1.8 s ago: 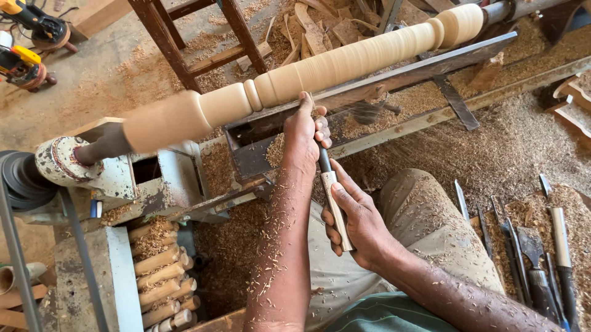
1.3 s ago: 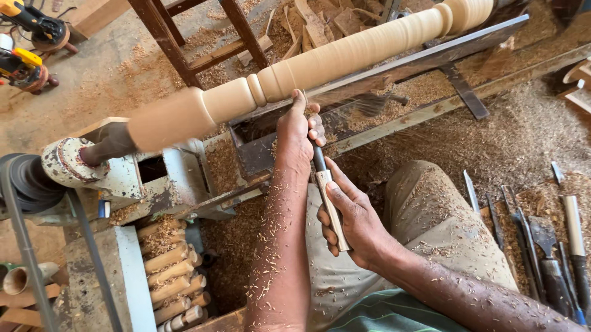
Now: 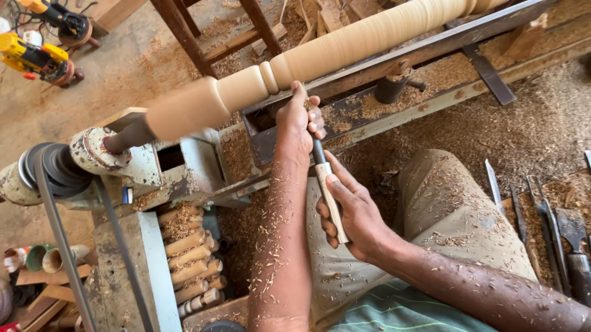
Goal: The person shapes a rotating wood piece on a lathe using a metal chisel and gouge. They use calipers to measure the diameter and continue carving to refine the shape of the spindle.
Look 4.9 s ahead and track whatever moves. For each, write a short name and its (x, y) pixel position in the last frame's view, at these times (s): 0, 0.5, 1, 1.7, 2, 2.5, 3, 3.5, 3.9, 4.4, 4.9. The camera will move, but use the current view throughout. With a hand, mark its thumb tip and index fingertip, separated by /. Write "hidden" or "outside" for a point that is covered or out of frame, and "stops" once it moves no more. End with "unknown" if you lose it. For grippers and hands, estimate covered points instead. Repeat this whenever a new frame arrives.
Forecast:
gouge with pale wooden handle: (322, 168) (331, 166) (347, 160) (350, 161) (362, 158) (359, 160) (360, 159) (379, 149) (395, 143) (403, 140) (371, 150)
left hand: (295, 80)/(315, 101) (302, 78)/(321, 98) (316, 71)/(336, 93) (319, 72)/(339, 94) (330, 68)/(350, 91) (326, 70)/(345, 92) (336, 67)/(352, 89) (347, 60)/(365, 82) (361, 55)/(380, 76) (366, 50)/(388, 73) (328, 67)/(350, 86)
right hand: (331, 178)/(326, 152) (341, 174)/(335, 150) (362, 166)/(352, 143) (369, 167)/(359, 144) (379, 166)/(368, 142) (381, 165)/(368, 144) (379, 161)/(371, 138) (403, 151)/(390, 130) (420, 145)/(405, 126) (424, 141)/(409, 123) (391, 152)/(377, 133)

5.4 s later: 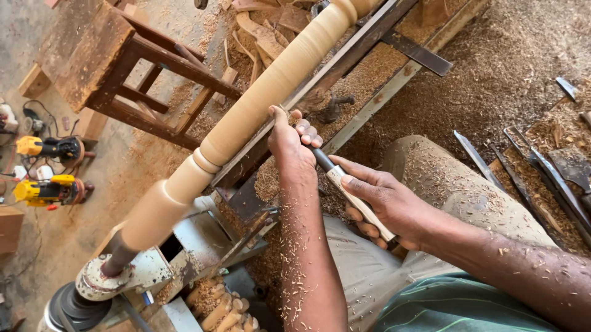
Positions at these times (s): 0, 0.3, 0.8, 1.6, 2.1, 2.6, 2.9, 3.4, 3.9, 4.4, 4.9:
gouge with pale wooden handle: (333, 172) (345, 164) (359, 151) (381, 130) (396, 115) (410, 103) (421, 97) (403, 110) (364, 146) (335, 175) (349, 163)
left hand: (268, 106)/(297, 114) (278, 95)/(306, 105) (292, 79)/(322, 91) (309, 60)/(338, 72) (322, 47)/(352, 56) (335, 35)/(366, 44) (338, 31)/(372, 40) (320, 52)/(353, 58) (291, 85)/(321, 91) (267, 108)/(295, 117) (281, 94)/(311, 102)
right hand: (347, 180)/(332, 158) (358, 170)/(342, 149) (372, 151)/(357, 133) (400, 123)/(377, 109) (422, 101)/(395, 90) (438, 94)/(413, 82) (438, 92)/(410, 77) (420, 107)/(394, 94) (372, 153)/(355, 132) (343, 185)/(330, 160) (358, 171)/(346, 148)

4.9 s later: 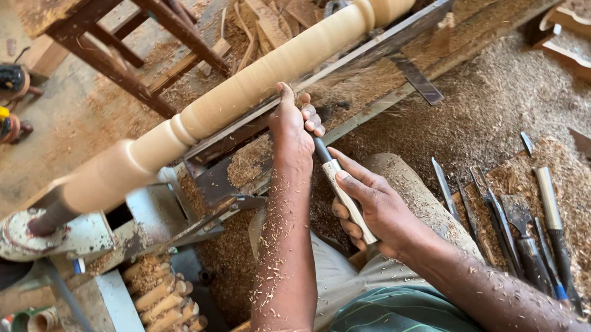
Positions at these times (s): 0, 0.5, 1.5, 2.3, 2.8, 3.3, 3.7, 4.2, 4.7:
gouge with pale wooden handle: (330, 167) (354, 154) (388, 129) (528, 186) (533, 267) (471, 218) stops
wide flat chisel with dark handle: (525, 238) (525, 238) (525, 238) (525, 238) (525, 238) (500, 215) (480, 197) (280, 154) (282, 153)
left hand: (277, 81)/(306, 98) (299, 69)/(325, 86) (328, 47)/(355, 65) (330, 12)/(319, 33) unknown
right hand: (340, 176)/(331, 152) (368, 161)/(355, 139) (413, 129)/(391, 114) (491, 214)/(485, 204) (492, 285)/(515, 289) (491, 239)/(486, 226) (484, 212)/(487, 194) (297, 169)/(289, 141) (292, 164)/(286, 136)

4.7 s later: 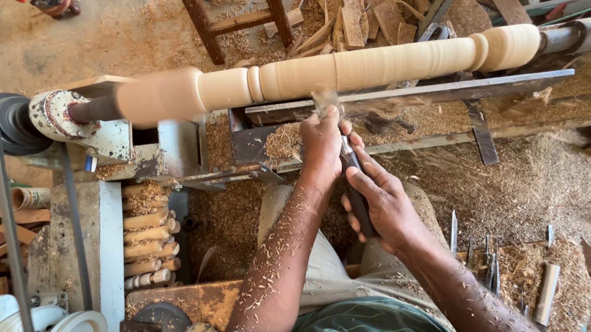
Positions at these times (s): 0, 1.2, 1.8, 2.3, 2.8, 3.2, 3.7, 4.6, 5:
wide flat chisel with dark handle: (347, 154) (321, 154) (299, 157) (284, 163) (277, 162) (321, 154) (366, 141) (349, 143) (333, 141)
left hand: (334, 106)/(342, 112) (313, 108)/(319, 106) (302, 109)/(311, 114) (288, 111)/(298, 116) (282, 115)/(293, 118) (319, 114)/(331, 117) (351, 103)/(356, 106) (332, 108)/(337, 111) (313, 106)/(323, 112)
right hand: (352, 169)/(353, 138) (329, 173)/(333, 141) (309, 176)/(318, 142) (295, 176)/(299, 147) (284, 181)/(294, 146) (333, 180)/(340, 151) (370, 166)/(369, 138) (345, 167)/(348, 135) (328, 168)/(333, 132)

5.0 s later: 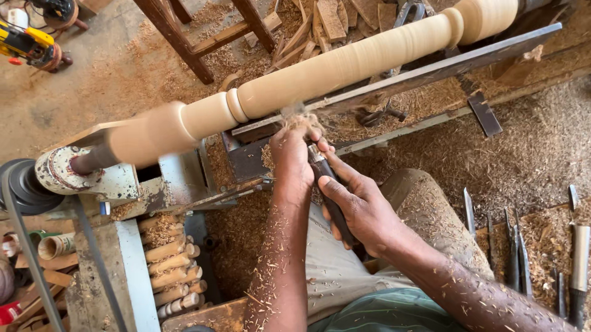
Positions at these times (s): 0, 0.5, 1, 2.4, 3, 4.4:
wide flat chisel with dark handle: (316, 159) (314, 162) (346, 151) (345, 150) (328, 156) (394, 134)
left hand: (300, 115)/(312, 119) (298, 118)/(311, 121) (328, 107)/(340, 110) (326, 108)/(339, 113) (311, 113)/(325, 116) (369, 93)/(379, 98)
right hand: (322, 180)/(321, 141) (321, 185)/(323, 148) (357, 174)/(356, 140) (363, 174)/(357, 133) (342, 179)/(337, 138) (415, 147)/(407, 110)

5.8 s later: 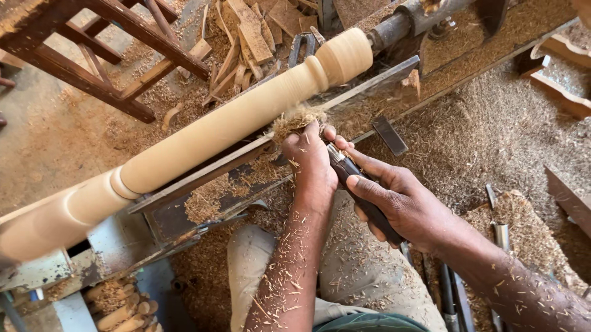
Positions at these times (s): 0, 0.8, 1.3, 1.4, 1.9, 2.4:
wide flat chisel with dark handle: (337, 158) (355, 147) (362, 144) (364, 144) (367, 140) (373, 138)
left hand: (317, 117)/(319, 124) (335, 106)/(339, 111) (337, 107)/(348, 116) (338, 106)/(347, 111) (342, 100)/(351, 105) (345, 97)/(356, 101)
right hand: (347, 177)/(336, 137) (370, 167)/(357, 130) (382, 166)/(368, 135) (386, 165)/(373, 134) (383, 160)/(366, 126) (392, 158)/(377, 126)

